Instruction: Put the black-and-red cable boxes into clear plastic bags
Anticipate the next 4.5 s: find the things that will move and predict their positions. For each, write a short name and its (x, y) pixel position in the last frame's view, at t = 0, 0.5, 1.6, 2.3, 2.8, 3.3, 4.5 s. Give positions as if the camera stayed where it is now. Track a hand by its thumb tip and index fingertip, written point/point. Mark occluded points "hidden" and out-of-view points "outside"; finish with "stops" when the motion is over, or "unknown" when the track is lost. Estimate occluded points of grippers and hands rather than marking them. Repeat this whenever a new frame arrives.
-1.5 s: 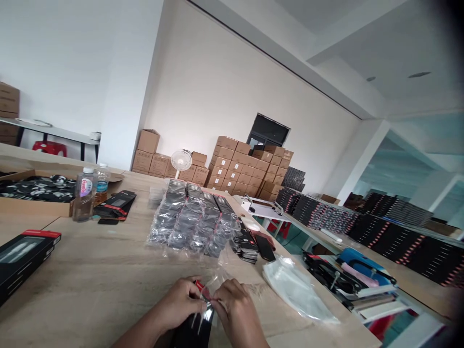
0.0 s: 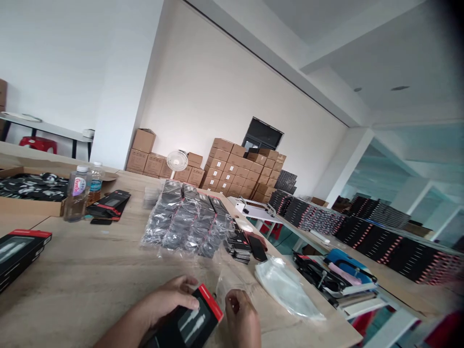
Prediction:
black-and-red cable box: (185, 324) (192, 335) (195, 325) (201, 308) (209, 306) (208, 304) (215, 236)
clear plastic bag: (231, 292) (219, 295) (218, 284) (214, 269) (218, 288) (208, 301) (215, 253)
left hand: (195, 308)/(200, 284) (197, 328)/(201, 300) (196, 299)/(205, 293) (201, 278)/(200, 276) (184, 330)/(189, 311) (192, 327)/(201, 311) (206, 293)/(201, 254)
right hand: (229, 296)/(226, 301) (214, 302)/(212, 308) (222, 313)/(221, 319) (223, 291)/(221, 299) (211, 320)/(212, 301) (217, 306)/(213, 294) (228, 254)/(227, 245)

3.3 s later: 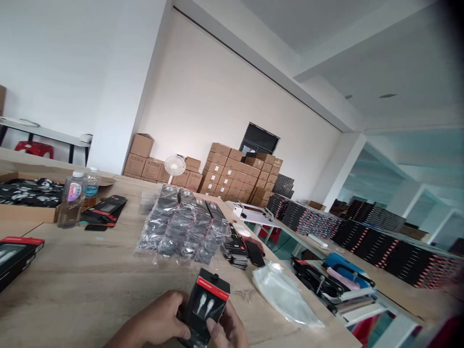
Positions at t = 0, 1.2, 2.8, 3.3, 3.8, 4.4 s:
black-and-red cable box: (203, 312) (211, 241) hidden hidden hidden hidden
black-and-red cable box: (10, 256) (10, 256) hidden (181, 297) (190, 305) (186, 321)
clear plastic bag: (204, 309) (210, 259) hidden hidden hidden hidden
clear plastic bag: hidden hidden hidden (279, 288) (247, 297) (196, 311)
left hand: (187, 338)/(197, 320) (201, 301)/(197, 261) unknown
right hand: (212, 315)/(208, 302) (223, 259)/(223, 250) (117, 289)/(114, 262) (259, 288)/(254, 290) unknown

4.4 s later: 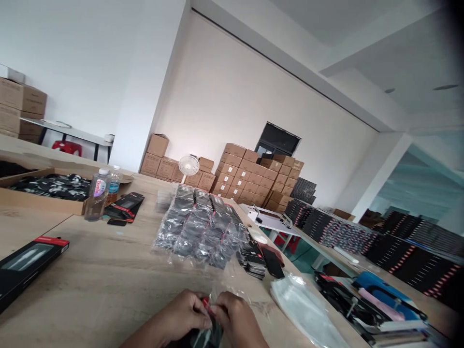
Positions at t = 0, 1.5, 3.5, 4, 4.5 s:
black-and-red cable box: (202, 330) (200, 341) (210, 339) stops
clear plastic bag: (211, 319) (219, 302) hidden hidden (231, 300)
left hand: (211, 324)/(210, 327) (215, 311)/(222, 325) (207, 323)/(217, 314) (204, 314)/(213, 305) (205, 320)/(216, 310)
right hand: (217, 306)/(216, 315) (221, 316)/(219, 305) unknown

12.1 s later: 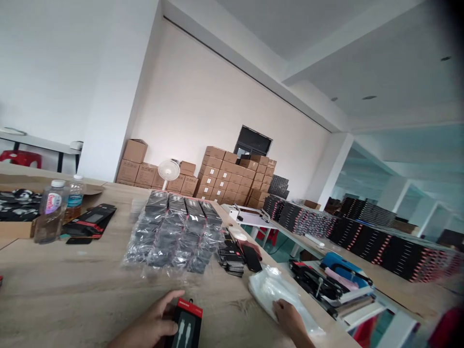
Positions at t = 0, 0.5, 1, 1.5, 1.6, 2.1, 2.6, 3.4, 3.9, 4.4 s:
black-and-red cable box: (183, 328) (185, 341) outside outside outside outside outside outside (182, 346) (185, 330)
clear plastic bag: (281, 300) (226, 310) (190, 335) (192, 326) (191, 326) (188, 330) (208, 310) (202, 307) (209, 305) (203, 299)
left hand: (171, 335)/(186, 297) (191, 319)/(186, 339) (186, 337)/(184, 346) (188, 329)/(180, 342) (189, 329)/(179, 339) (186, 325)/(176, 331) outside/(189, 327) (178, 343)/(190, 315) (178, 328)/(191, 310) (177, 315)/(183, 297)
right hand: (271, 305)/(278, 316) (214, 314)/(213, 325) (199, 313)/(196, 334) (188, 339)/(193, 341) (188, 346)/(192, 346) (200, 326)/(199, 333) (203, 336)/(196, 339) (199, 319)/(193, 327) (212, 326)/(209, 333) (203, 312)/(204, 319)

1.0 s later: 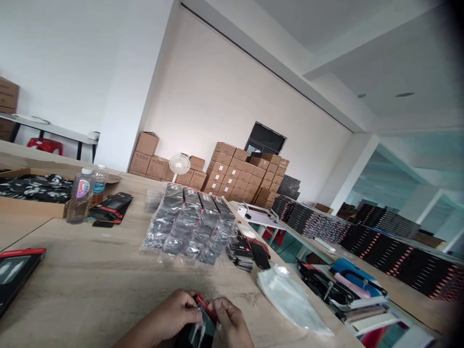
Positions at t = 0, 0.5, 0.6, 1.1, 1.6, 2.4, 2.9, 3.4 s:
black-and-red cable box: (197, 327) (195, 326) (194, 326) (192, 327) (195, 337) (197, 331) (197, 325) (199, 312)
clear plastic bag: (206, 317) (207, 309) (206, 309) (203, 313) (221, 298) (216, 294) (221, 294) (216, 288)
left hand: (203, 318)/(200, 325) (204, 311)/(196, 322) (205, 311)/(195, 319) (202, 307)/(192, 312) (196, 334)/(204, 310) (195, 322)/(204, 299) (195, 309)/(205, 296) (192, 298)/(197, 283)
right hand: (215, 299)/(211, 316) (204, 320)/(208, 322) (203, 325)/(207, 326) (214, 310)/(213, 316) (216, 319)/(210, 321) (213, 304)/(207, 310) (224, 312)/(221, 318) (217, 298)/(217, 305)

